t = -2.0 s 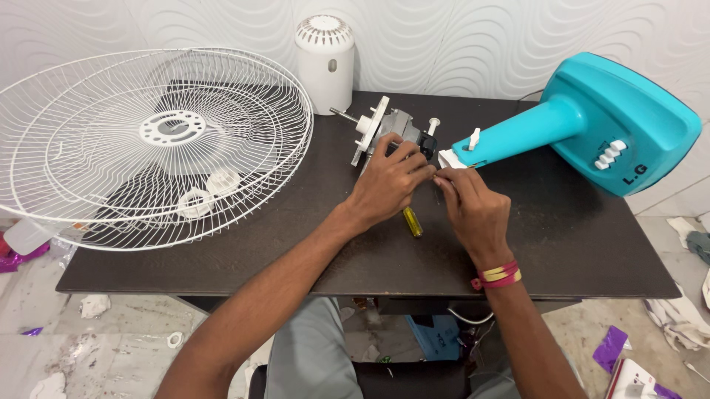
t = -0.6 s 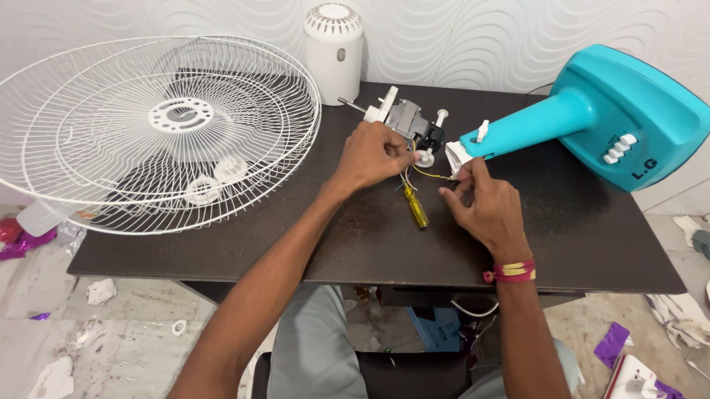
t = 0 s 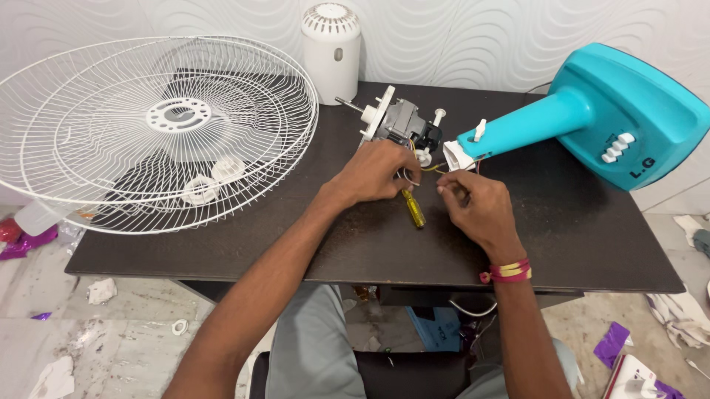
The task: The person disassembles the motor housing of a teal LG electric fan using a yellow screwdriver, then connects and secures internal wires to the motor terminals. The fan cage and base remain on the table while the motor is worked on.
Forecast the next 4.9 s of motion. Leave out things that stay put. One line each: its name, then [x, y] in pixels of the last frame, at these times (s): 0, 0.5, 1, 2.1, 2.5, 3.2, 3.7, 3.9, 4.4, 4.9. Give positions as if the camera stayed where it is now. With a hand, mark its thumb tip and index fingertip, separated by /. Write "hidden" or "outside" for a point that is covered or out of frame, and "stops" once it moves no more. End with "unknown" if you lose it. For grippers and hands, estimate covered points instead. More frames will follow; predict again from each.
yellow screwdriver: [412, 205] [412, 205] [412, 205] [412, 205] [412, 205] [444, 188] [450, 158] [438, 153] stops
bunch of thin colored fan wires: [428, 170] [433, 159] [434, 166] [432, 167] [431, 159] [427, 158] [419, 158] stops
left hand: [410, 189]/[417, 180] [426, 170]/[419, 162] [428, 177]/[428, 167] [426, 180]/[422, 171] [420, 177]/[419, 173] [399, 178]/[409, 179] [398, 181]/[406, 182] [399, 179]/[409, 178] [400, 180]/[405, 179] [399, 180]/[404, 181]
right hand: [443, 188]/[443, 180] [440, 178]/[444, 167] [436, 178]/[440, 173] [432, 180]/[438, 174] [427, 181]/[444, 183] [449, 192]/[448, 177] [453, 148]/[452, 148] [437, 147]/[446, 136] [434, 152]/[445, 144] [435, 152]/[444, 144]

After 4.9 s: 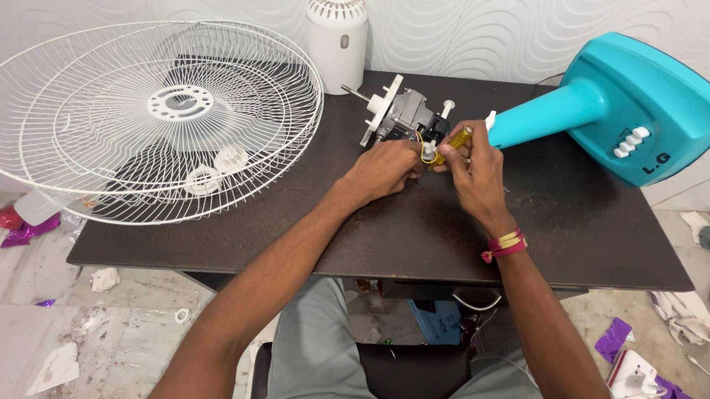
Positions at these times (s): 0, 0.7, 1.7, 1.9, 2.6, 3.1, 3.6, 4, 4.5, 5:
right hand: [443, 143]/[452, 135] [441, 143]/[450, 136] [442, 143]/[451, 136] [440, 145]/[448, 135] [438, 147]/[448, 137] [436, 145]/[449, 136] [435, 147]/[446, 137] [434, 147]/[445, 137] [424, 154]/[436, 142] [421, 150]/[437, 141]

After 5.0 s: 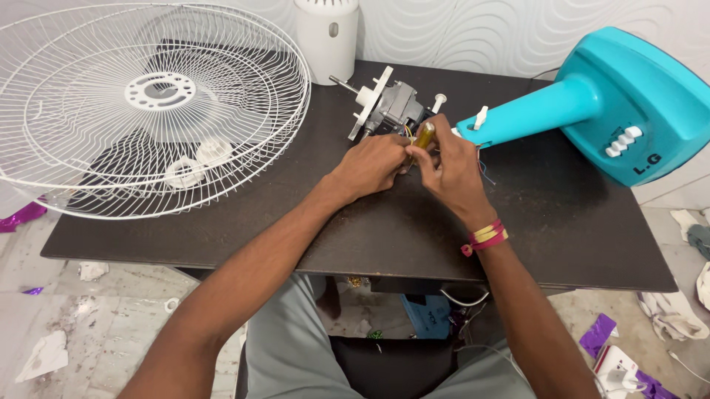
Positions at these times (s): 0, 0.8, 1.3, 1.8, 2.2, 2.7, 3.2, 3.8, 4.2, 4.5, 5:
yellow screwdriver: [422, 142] [451, 144] [443, 148] stops
left hand: [396, 170]/[399, 163] [388, 169]/[396, 166] [397, 160]/[409, 152] [395, 164]/[408, 152] [396, 165]/[408, 154] [394, 167]/[409, 154] [393, 168]/[408, 155] [395, 167]/[411, 151] stops
right hand: [408, 144]/[425, 135] [437, 139]/[463, 121] [432, 141]/[450, 130] [430, 143]/[448, 130] [430, 141]/[449, 126] [418, 149]/[438, 134] [425, 144]/[445, 132] [425, 144]/[444, 131] [424, 144]/[442, 131] [418, 148]/[439, 133] [425, 148]/[447, 134]

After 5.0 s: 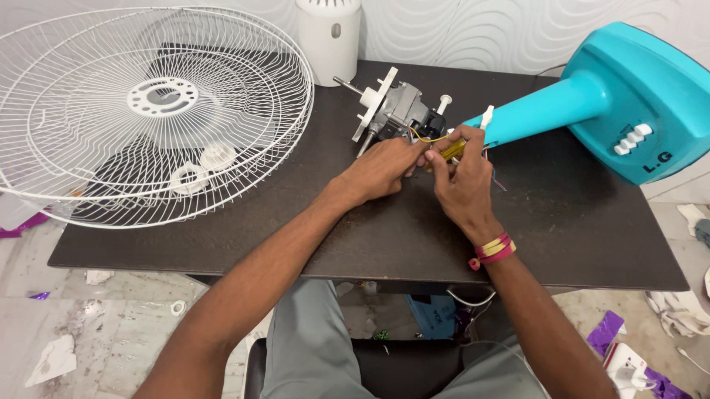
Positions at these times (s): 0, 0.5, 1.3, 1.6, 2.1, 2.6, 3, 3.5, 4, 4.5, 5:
yellow screwdriver: [447, 153] [448, 152] [439, 158] [436, 158] [433, 169] [448, 160] [432, 187] [404, 183] stops
bunch of thin colored fan wires: [422, 140] [422, 139] [420, 139] [418, 140] [417, 138] [422, 143] [426, 151] stops
left hand: [402, 170]/[421, 151] [401, 171]/[419, 153] [399, 174]/[414, 158] [401, 176]/[416, 160] [401, 175]/[406, 159] [396, 174]/[404, 169] [418, 152]/[414, 154] [425, 148]/[426, 143] [424, 153]/[426, 148] stops
right hand: [432, 150]/[454, 136] [431, 150]/[454, 137] [419, 158]/[438, 141] [420, 161]/[435, 143] [422, 166]/[424, 159] [433, 155]/[448, 151] [434, 186]/[434, 169] [431, 156]/[435, 148] [439, 153]/[441, 147] [437, 149]/[436, 144] [432, 156]/[435, 148]

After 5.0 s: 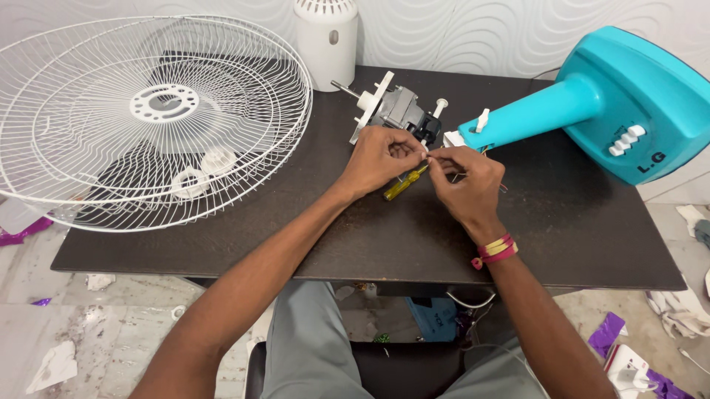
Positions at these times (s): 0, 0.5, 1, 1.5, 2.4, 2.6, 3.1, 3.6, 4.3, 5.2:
left hand: [421, 154]/[421, 149] [419, 157]/[419, 152] [428, 158]/[425, 154] [430, 154]/[426, 150] [431, 162]/[426, 154] [431, 164]/[429, 154] [432, 168]/[429, 157] [430, 172]/[434, 156] [427, 164]/[428, 155] [434, 159]/[433, 149]
right hand: [431, 158]/[434, 151] [423, 171]/[424, 163] [440, 153]/[432, 157] [437, 155]/[440, 148] [435, 156]/[440, 155] [436, 156]/[437, 157] [437, 158]/[436, 162] [437, 161]/[439, 161] [448, 157]/[445, 163] [445, 149]/[444, 147]

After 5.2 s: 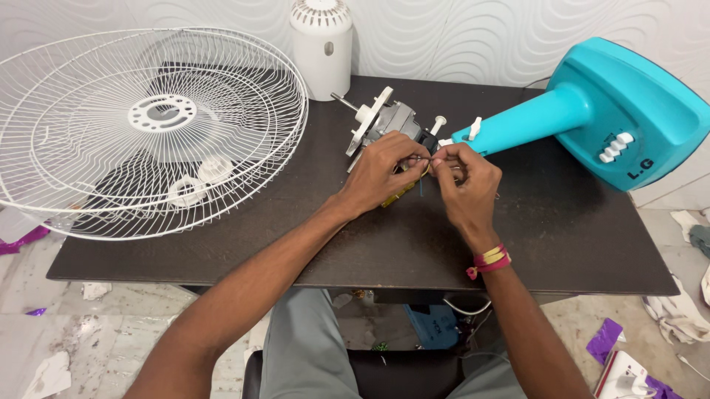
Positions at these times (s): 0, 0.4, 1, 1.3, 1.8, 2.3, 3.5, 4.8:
left hand: [426, 166]/[425, 157] [425, 163]/[425, 154] [421, 162]/[420, 159] [420, 160]/[418, 157] [419, 162]/[418, 158] [406, 166]/[411, 162] [419, 159]/[417, 155] [424, 158]/[422, 154]

